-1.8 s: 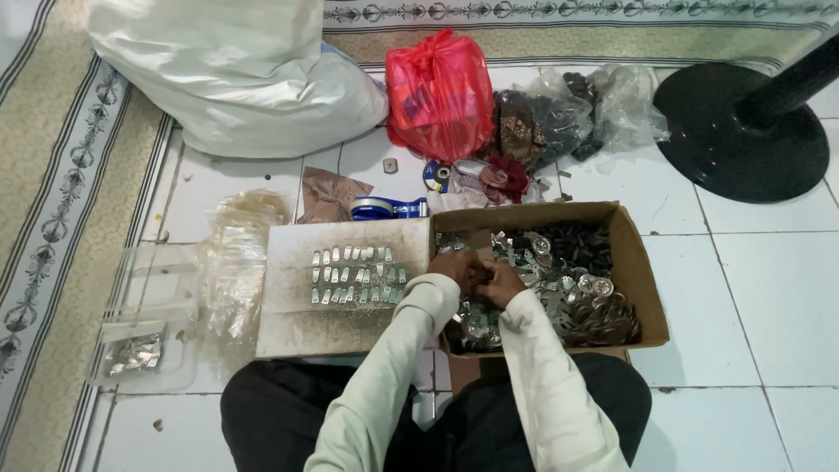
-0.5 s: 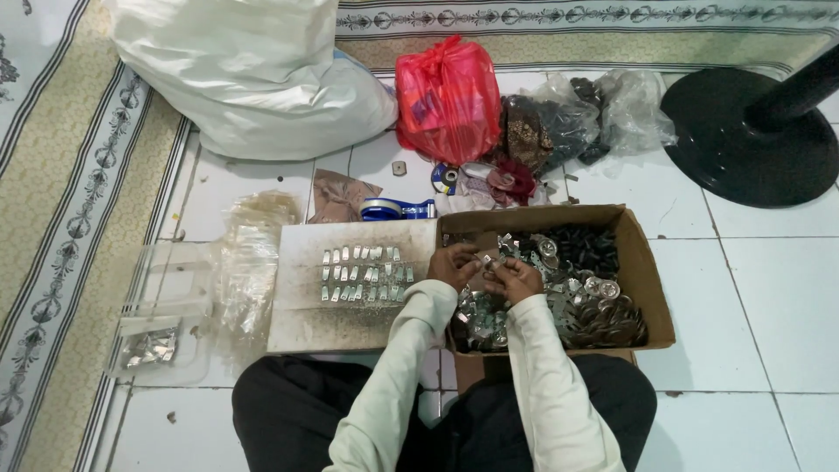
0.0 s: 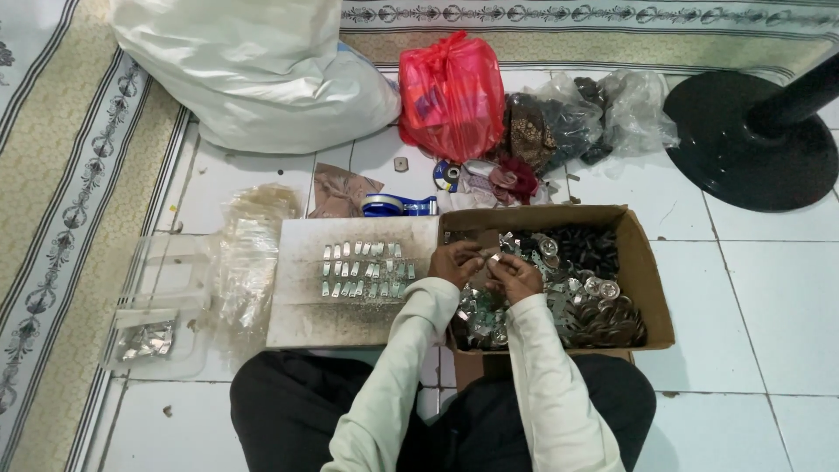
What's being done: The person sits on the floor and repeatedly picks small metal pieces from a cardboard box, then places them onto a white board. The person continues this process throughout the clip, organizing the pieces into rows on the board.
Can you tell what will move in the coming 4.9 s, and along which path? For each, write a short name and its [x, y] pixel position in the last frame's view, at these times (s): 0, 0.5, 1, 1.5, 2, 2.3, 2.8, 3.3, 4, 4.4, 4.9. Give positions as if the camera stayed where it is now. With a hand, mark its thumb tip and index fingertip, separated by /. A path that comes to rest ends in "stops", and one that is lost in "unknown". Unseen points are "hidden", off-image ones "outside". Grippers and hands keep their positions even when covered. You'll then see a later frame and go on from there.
small silver metal piece: [478, 260] [477, 258] [407, 244] stops
small silver metal piece: [494, 258] [493, 258] [431, 243] [417, 241] stops
left hand: [482, 261]/[481, 245] [479, 260]/[479, 245] [409, 242]/[412, 234] [407, 246]/[411, 236] [397, 257]/[393, 245] [399, 257]/[397, 249] [401, 257]/[396, 250] [411, 262]/[409, 244] [472, 290]/[471, 294] [470, 285]/[471, 285] [471, 273]/[477, 254]
right hand: [489, 263]/[494, 259] [489, 260]/[492, 261] [425, 251]/[424, 240] [413, 245]/[413, 240] [425, 244]/[419, 238] [421, 242]/[419, 232] [465, 243]/[466, 234] [492, 269]/[487, 258] [485, 294]/[484, 289] [469, 305]/[473, 299] [489, 271]/[494, 267]

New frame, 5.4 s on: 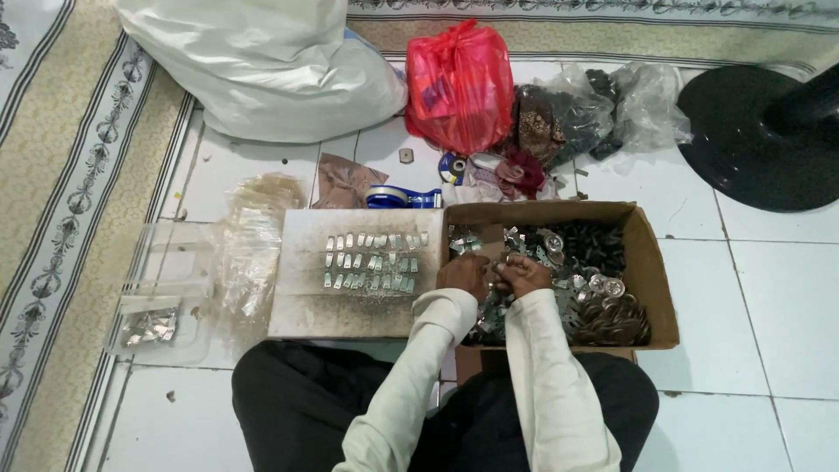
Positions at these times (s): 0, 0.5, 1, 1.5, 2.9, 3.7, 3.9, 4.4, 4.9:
small silver metal piece: hidden hidden [480, 259] [480, 265] [480, 256] [479, 257] [476, 253] [395, 287] [329, 295]
small silver metal piece: hidden hidden [494, 261] [488, 269] [493, 262] [488, 261] [486, 257] [443, 267] [336, 290]
left hand: [484, 279]/[490, 263] [484, 259]/[484, 256] [488, 268]/[487, 252] [482, 265]/[484, 256] [479, 261]/[482, 250] [484, 264]/[486, 251] [476, 259]/[479, 248] [395, 292]/[399, 281] [329, 291]/[332, 285]
right hand: [498, 267]/[503, 262] [491, 263]/[496, 267] [488, 265]/[490, 263] [488, 280]/[486, 270] [493, 264]/[496, 250] [484, 265]/[489, 256] [486, 260]/[492, 254] [443, 276]/[446, 263] [336, 297]/[336, 286]

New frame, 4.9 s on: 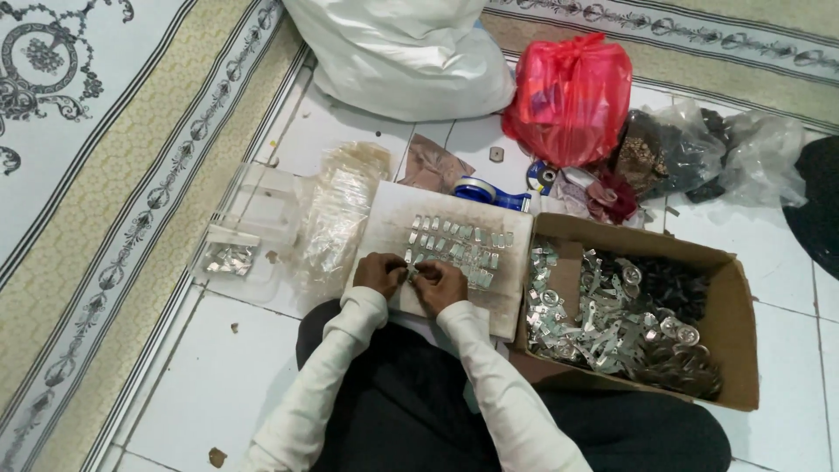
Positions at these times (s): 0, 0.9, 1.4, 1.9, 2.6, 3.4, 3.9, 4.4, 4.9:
left hand: [403, 269]/[406, 264] [535, 293]/[539, 290] [539, 291]/[533, 288] [541, 296]/[534, 304] [567, 278]/[564, 267] [554, 258]/[555, 253] stops
right hand: [413, 276]/[415, 266] [558, 289]/[552, 277] [556, 287]/[547, 279] [556, 293]/[545, 277] [574, 272]/[577, 268] [552, 285]/[551, 278] [565, 276]/[574, 263] [573, 286]/[567, 270] [565, 288]/[562, 279]

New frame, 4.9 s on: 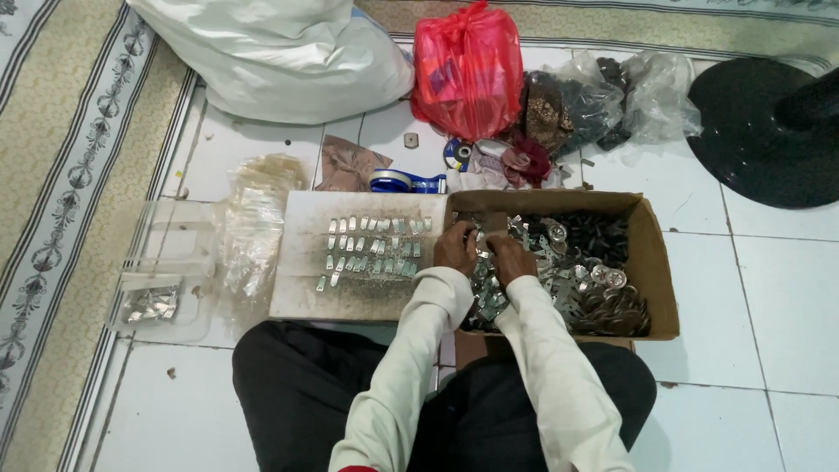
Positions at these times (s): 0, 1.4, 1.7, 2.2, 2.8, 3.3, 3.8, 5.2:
small silver metal piece: hidden [476, 235] [474, 234] [446, 252] [373, 295] [351, 289] [347, 280] [340, 283]
small silver metal piece: hidden [493, 245] [491, 229] [456, 252] [383, 299] [363, 285] [352, 276] [349, 284]
left hand: [475, 233]/[474, 230] [476, 235]/[475, 230] [472, 237]/[470, 232] [447, 250]/[444, 248] [373, 296]/[370, 292] [350, 293]/[347, 291] [345, 282]/[343, 281] [477, 248]/[474, 251]
right hand: [497, 257]/[493, 248] [495, 252]/[498, 247] [488, 238]/[493, 234] [453, 252]/[457, 250] [382, 300]/[385, 293] [361, 286]/[369, 282] [352, 281]/[355, 268] [492, 254]/[489, 249]

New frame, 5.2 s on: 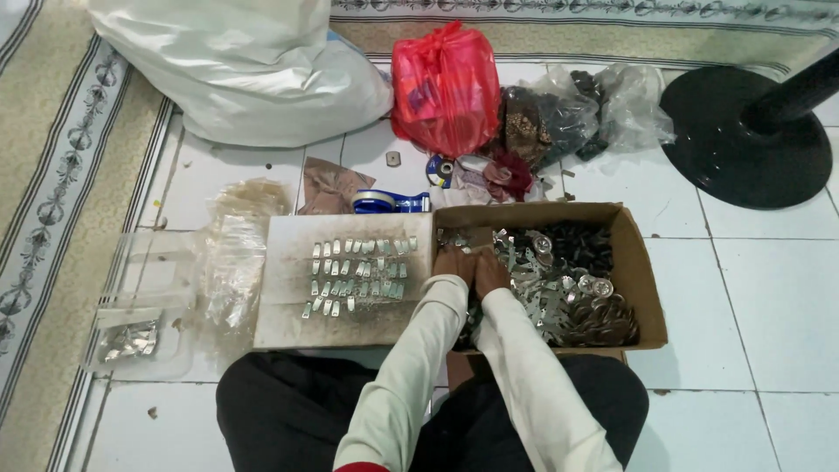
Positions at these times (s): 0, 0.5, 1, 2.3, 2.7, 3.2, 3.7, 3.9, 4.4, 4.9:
left hand: [467, 263]/[464, 265] [466, 263]/[466, 270] [471, 257]/[471, 255] [367, 298]/[369, 290] [364, 300]/[366, 293] [367, 304]/[368, 298] [472, 289]/[474, 281] [470, 276]/[468, 278] [464, 272]/[463, 270] [469, 271]/[472, 258]
right hand: [481, 269]/[479, 264] [480, 270]/[477, 266] [483, 266]/[482, 259] [378, 296]/[382, 296] [379, 302]/[376, 293] [383, 309]/[384, 302] [476, 271]/[483, 254] [488, 275]/[483, 266] [488, 272]/[479, 263] [494, 283]/[493, 277]

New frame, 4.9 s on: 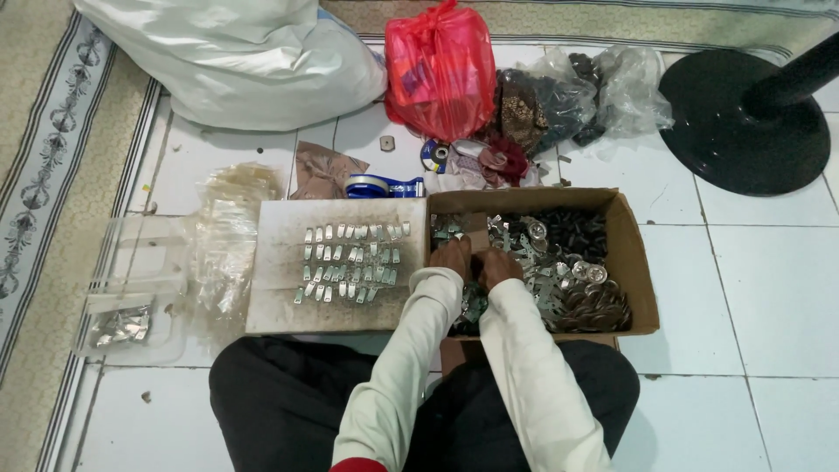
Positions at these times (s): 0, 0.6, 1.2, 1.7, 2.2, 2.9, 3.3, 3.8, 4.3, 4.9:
small silver metal piece: hidden [427, 260] [387, 289] [386, 294] [383, 296] stops
small silver metal piece: hidden [459, 257] [394, 291] [395, 295] stops
small clear plastic bag: hidden hidden hidden hidden hidden hidden hidden hidden [224, 318] [208, 329]
left hand: [460, 256]/[463, 243] [431, 269]/[430, 255] [391, 300]/[391, 291] [378, 301]/[381, 289] [376, 301]/[380, 289] [378, 300]/[380, 291] [391, 333]/[393, 325] [310, 361]/[308, 365] [195, 361]/[199, 354] [204, 349]/[196, 339]
right hand: [484, 268]/[484, 262] [456, 260]/[460, 251] [395, 294]/[391, 288] [403, 294]/[404, 284] [399, 291]/[395, 278] [417, 267]/[415, 254] [409, 279]/[408, 264] [419, 261]/[423, 256] [234, 323]/[224, 308] [204, 312]/[198, 310]

